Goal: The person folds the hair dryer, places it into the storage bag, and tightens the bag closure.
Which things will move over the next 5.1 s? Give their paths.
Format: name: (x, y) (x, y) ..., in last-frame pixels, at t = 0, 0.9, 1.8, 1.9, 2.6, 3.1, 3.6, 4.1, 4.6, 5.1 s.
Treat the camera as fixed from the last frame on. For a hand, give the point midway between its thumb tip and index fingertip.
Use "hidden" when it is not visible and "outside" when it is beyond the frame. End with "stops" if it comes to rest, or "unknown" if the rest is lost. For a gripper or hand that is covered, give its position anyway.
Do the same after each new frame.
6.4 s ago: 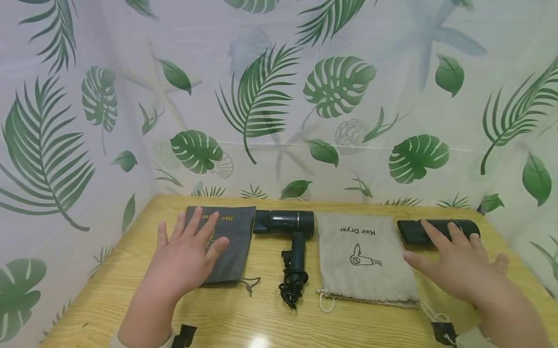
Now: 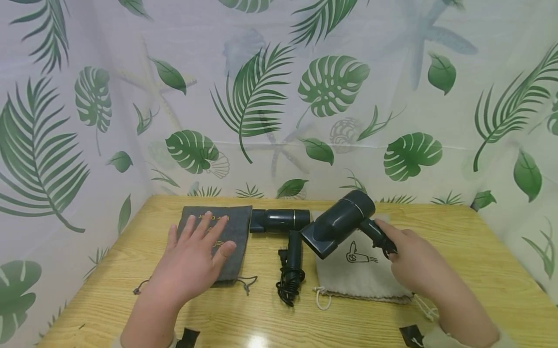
black folding hair dryer: (346, 221) (303, 245) (284, 265) (284, 265) (279, 271) (276, 273) stops
left hand: (245, 225) (262, 227) (276, 228) (277, 229) (281, 238) stops
right hand: (383, 233) (347, 247) (332, 257) (331, 258) (328, 260) (326, 258) (330, 264) (329, 265) (323, 264) (324, 262)

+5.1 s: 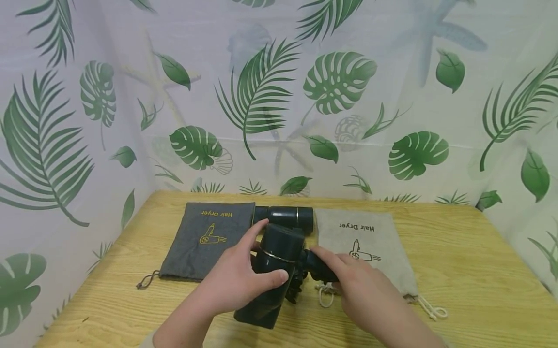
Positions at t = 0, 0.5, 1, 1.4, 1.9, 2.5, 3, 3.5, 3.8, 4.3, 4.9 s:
black folding hair dryer: (277, 268) (280, 260) (281, 254) (282, 252) (282, 252) (287, 253) (286, 254) (288, 257) (289, 260) stops
right hand: (328, 260) (329, 253) (332, 244) (332, 242) (333, 240) (334, 236) (330, 241) (334, 243) (334, 250) stops

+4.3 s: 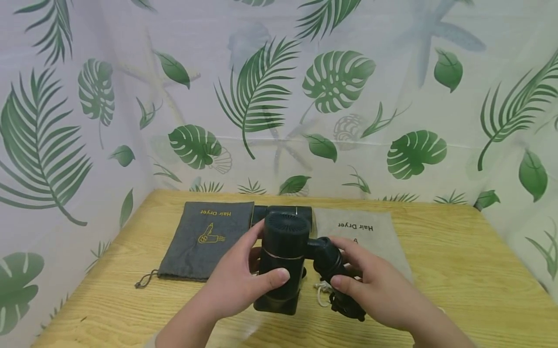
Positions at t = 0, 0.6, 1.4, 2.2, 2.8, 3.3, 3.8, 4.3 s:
right hand: (330, 249) (331, 247) (331, 244) (332, 241) (333, 238) (331, 237) (330, 235) (328, 243)

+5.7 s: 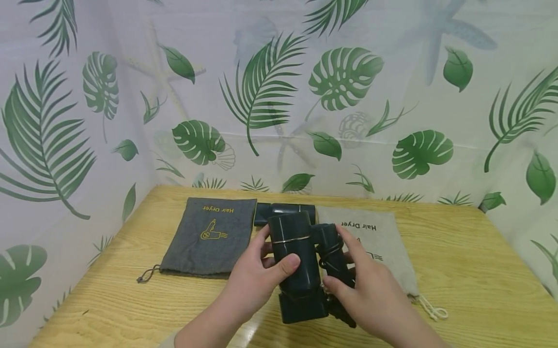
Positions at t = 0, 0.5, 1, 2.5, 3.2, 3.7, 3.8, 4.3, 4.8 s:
black folding hair dryer: (301, 263) (312, 263) (341, 248) (381, 238) (381, 243) (381, 245) (382, 246) (388, 251) (392, 259)
beige drawstring storage bag: (368, 249) (368, 249) (368, 249) (368, 249) (350, 249) (349, 247) (349, 246) (358, 259) (358, 253)
left hand: (294, 229) (297, 230) (301, 231) (352, 274) (349, 275) (348, 272) (352, 269) (357, 237) (354, 220)
right hand: (333, 242) (343, 240) (368, 227) (403, 216) (403, 220) (404, 222) (404, 222) (407, 224) (411, 231)

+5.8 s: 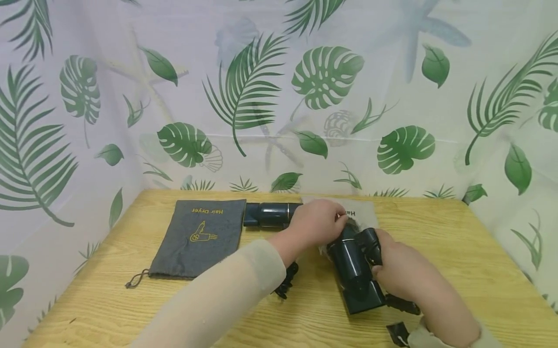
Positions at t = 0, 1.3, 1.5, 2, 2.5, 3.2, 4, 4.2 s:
black folding hair dryer: (355, 265) (345, 280) (343, 276) (342, 269) (346, 265) (351, 270) (353, 263) (352, 260)
beige drawstring storage bag: (356, 218) (362, 226) (363, 226) (359, 224) (351, 220) (348, 221) (342, 217) (341, 215)
left hand: (350, 214) (353, 228) (354, 227) (352, 233) (359, 237) (359, 239) (355, 234) (354, 232)
right hand: (375, 242) (367, 257) (367, 253) (368, 250) (375, 242) (374, 250) stops

